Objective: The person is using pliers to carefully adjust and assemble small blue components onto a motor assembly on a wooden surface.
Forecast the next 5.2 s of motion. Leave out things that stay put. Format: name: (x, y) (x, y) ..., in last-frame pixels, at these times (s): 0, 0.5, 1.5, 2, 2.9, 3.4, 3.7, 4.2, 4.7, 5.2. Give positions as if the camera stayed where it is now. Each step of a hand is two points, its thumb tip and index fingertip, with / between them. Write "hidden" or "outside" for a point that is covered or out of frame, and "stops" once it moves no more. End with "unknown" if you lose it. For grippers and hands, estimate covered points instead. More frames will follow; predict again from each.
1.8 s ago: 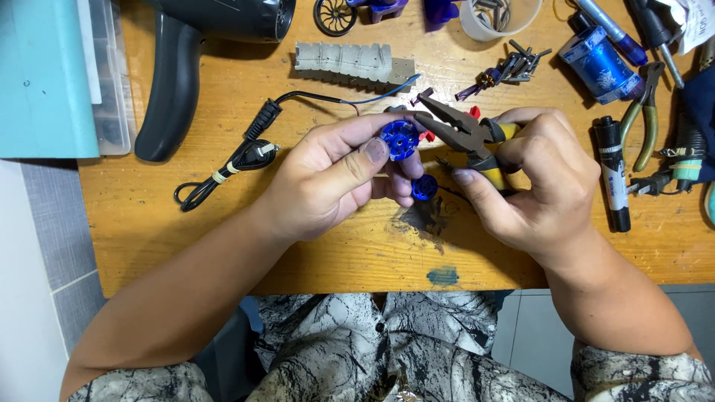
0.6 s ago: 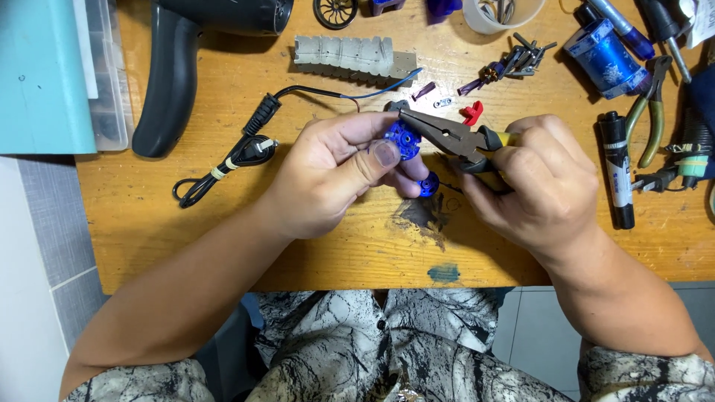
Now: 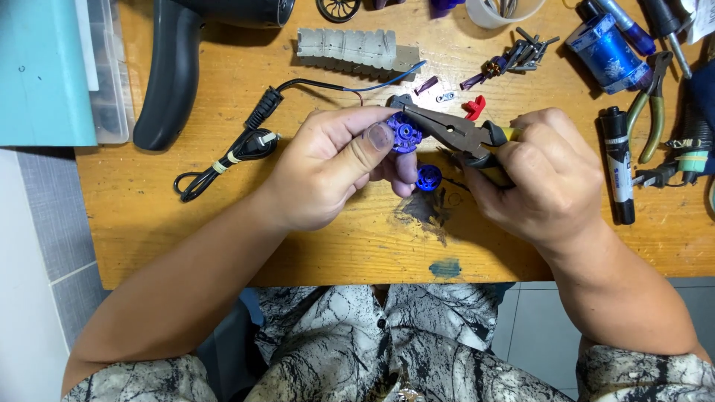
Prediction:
blue round motor end cap with metal tabs: (403, 133) (400, 135) (401, 128) (398, 123) (405, 126) (403, 135) (405, 136) (412, 146) (402, 154) (383, 132)
needle-nose pliers with yellow-black handles: (476, 141) (476, 143) (476, 138) (478, 132) (477, 132) (482, 134) (541, 117) (508, 133) (499, 139) (494, 140)
left hand: (389, 134)/(414, 148) (383, 134)/(409, 148) (387, 128)/(410, 146) (391, 142)/(419, 98) (404, 150)/(421, 99) (403, 164)/(419, 103) (409, 174)/(418, 109) (413, 170)/(428, 123) (405, 181)/(412, 150) (355, 119)/(404, 147)
right hand: (479, 148)/(506, 169) (474, 147)/(504, 171) (472, 153)/(503, 160) (470, 152)/(504, 148) (475, 135)/(505, 159) (474, 136)/(509, 143) (509, 133)/(549, 143) (484, 149)/(522, 154) (478, 153)/(515, 155) (473, 159)/(514, 162)

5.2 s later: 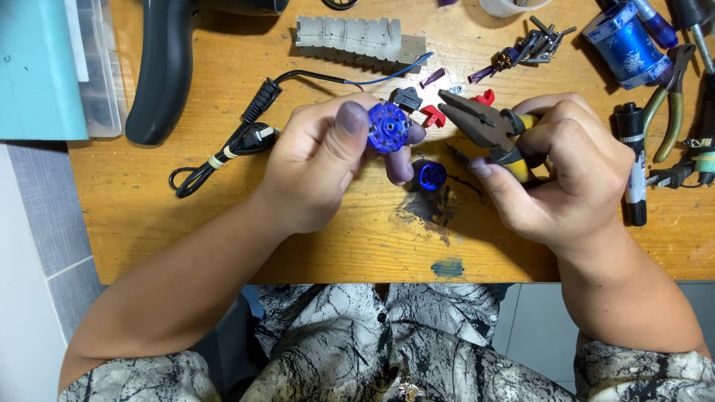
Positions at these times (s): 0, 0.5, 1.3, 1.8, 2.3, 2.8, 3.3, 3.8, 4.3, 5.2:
blue round motor end cap with metal tabs: (387, 127) (380, 115) (381, 114) (426, 181) (429, 178) (441, 162) (442, 164) (447, 176) (433, 157) (395, 95)
needle-nose pliers with yellow-black handles: (503, 135) (490, 141) (485, 140) (477, 142) (457, 130) (484, 127) (485, 130) (487, 129) (507, 128) (459, 128)
left hand: (358, 114)/(409, 143) (342, 91)/(407, 130) (344, 88)/(403, 122) (414, 146)/(433, 209) (418, 140)/(425, 195) (430, 179)/(436, 148) (431, 185)/(438, 154) (441, 189)/(453, 163) (427, 161)/(434, 130) (386, 110)/(395, 61)
right hand: (480, 155)/(523, 159) (471, 163)/(512, 161) (470, 163)/(513, 162) (464, 200)/(489, 164) (454, 190)/(476, 151) (462, 176)/(499, 145) (462, 180)/(502, 150) (467, 186)/(502, 146) (490, 174)/(528, 144) (458, 166)/(487, 154)

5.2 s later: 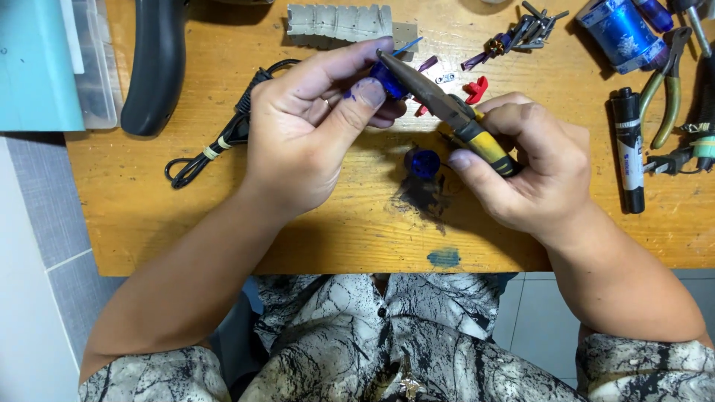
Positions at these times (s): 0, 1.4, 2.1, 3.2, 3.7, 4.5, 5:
blue round motor end cap with metal tabs: (388, 80) (381, 82) (382, 76) (434, 124) (421, 112) (407, 115) (406, 115)
needle-nose pliers with yellow-black handles: (456, 116) (448, 121) (611, 85) (579, 124) stops
cutting nippers with olive-green handles: (665, 78) (665, 78) hidden (647, 69) (610, 104) (465, 140) (466, 138)
left hand: (379, 96)/(387, 46) (396, 118)/(392, 53) (399, 105)/(387, 49) (438, 145)/(442, 104) (419, 125)/(433, 78) (414, 140)/(422, 90) (417, 137)/(426, 88)
right hand: (454, 154)/(483, 141) (450, 157)/(475, 149) (587, 123)/(608, 103) (629, 87)/(663, 64) (642, 116)/(633, 109) (511, 151)/(504, 175) (504, 153)/(504, 168)

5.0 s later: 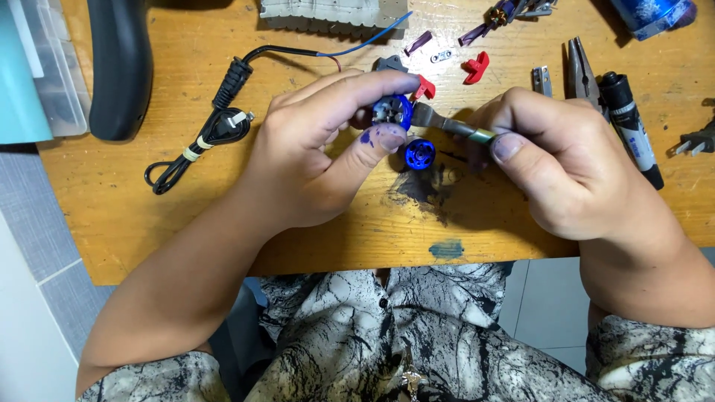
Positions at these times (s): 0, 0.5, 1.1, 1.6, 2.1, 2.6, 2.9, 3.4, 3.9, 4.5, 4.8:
blue round motor end cap with metal tabs: (393, 113) (394, 124) (404, 157) (413, 167) (189, 52) (387, 128) (397, 132) (409, 147) (401, 160) (413, 180) (414, 180)
cutting nippers with olive-green handles: (463, 130) (461, 138) (466, 168) (479, 173) (638, 111) (481, 136) (471, 145) (471, 156) (464, 164) (481, 182) (483, 181)
left hand: (406, 136)/(413, 83) (410, 151)/(414, 81) (408, 171)/(426, 129) (402, 174)/(433, 138) (325, 111)/(337, 94) (410, 142)/(410, 90) (418, 151)/(425, 98) (426, 171)/(434, 116) (422, 183)/(429, 123) (425, 196)/(428, 154) (426, 195)/(433, 153)
right hand: (503, 145)/(504, 161) (475, 154)/(489, 161) (476, 180)/(482, 186) (493, 186)/(511, 200) (597, 155)/(590, 151) (491, 153)/(510, 187) (486, 160)/(512, 188) (485, 165)/(505, 192) (471, 172)/(505, 195) (495, 199)/(541, 220) (499, 196)/(543, 219)

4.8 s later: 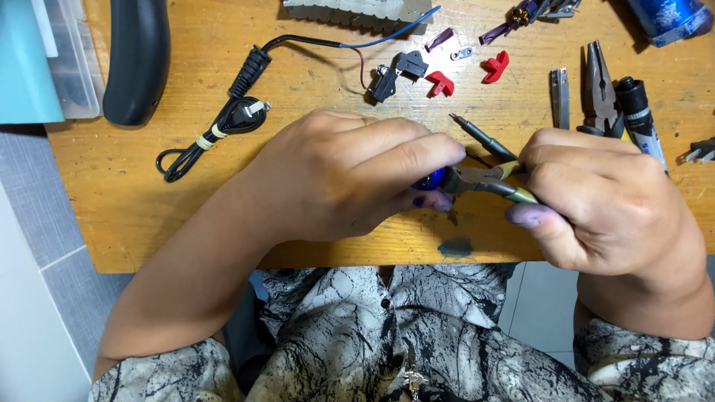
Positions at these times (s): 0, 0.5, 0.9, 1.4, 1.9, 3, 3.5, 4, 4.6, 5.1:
blue round motor end cap with metal tabs: (431, 179) (424, 169) (437, 140) (427, 146) (420, 142) (415, 128) (415, 125) (415, 135) (412, 142) (412, 140)
cutting nippers with olive-green handles: (498, 182) (493, 175) (505, 157) (492, 157) (480, 155) (474, 147) (479, 148) (491, 147) (499, 133) (487, 132)
left hand: (442, 194)/(454, 152) (443, 199)/(456, 142) (442, 177)/(456, 102) (438, 184)/(454, 118) (432, 156)/(438, 108) (416, 137)/(435, 93) (428, 139)/(441, 100) (443, 158)/(436, 98) (397, 139)/(418, 108) (389, 111)/(413, 115)
right hand: (515, 198)/(558, 223) (502, 189)/(538, 212) (521, 166)/(546, 201) (509, 168)/(549, 207) (495, 164)/(536, 205) (492, 160)/(528, 196) (491, 162)/(526, 197) (506, 159)/(527, 191) (509, 149)/(525, 173) (490, 156)/(509, 164)

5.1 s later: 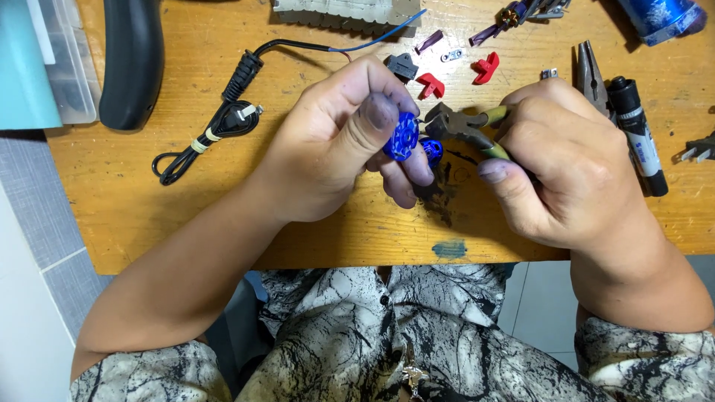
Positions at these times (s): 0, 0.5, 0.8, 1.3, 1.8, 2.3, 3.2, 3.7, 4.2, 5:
blue round motor end cap with metal tabs: (402, 136) (403, 133) (406, 138) (411, 127) (415, 130) (405, 131) (408, 173) (413, 170) (406, 161) (409, 134)
cutting nippers with olive-green handles: (478, 131) (476, 133) (477, 126) (479, 124) (478, 136) (468, 141) (477, 179) (485, 175) (501, 176) (475, 138)
left hand: (378, 106)/(404, 113) (381, 89)/(405, 116) (409, 129)/(401, 115) (423, 154)/(407, 115) (427, 153)/(415, 122) (415, 152)/(421, 149) (407, 202)/(422, 196) (417, 201)/(432, 198) (384, 161)/(431, 171) (421, 163)/(436, 106)
right hand: (482, 154)/(500, 161) (481, 156)/(500, 163) (473, 155)/(501, 153) (458, 147)/(503, 146) (454, 140)/(516, 166) (451, 135)/(504, 160) (465, 165)/(528, 182) (465, 162)/(530, 181) (484, 165)/(556, 185) (484, 158)/(496, 174)

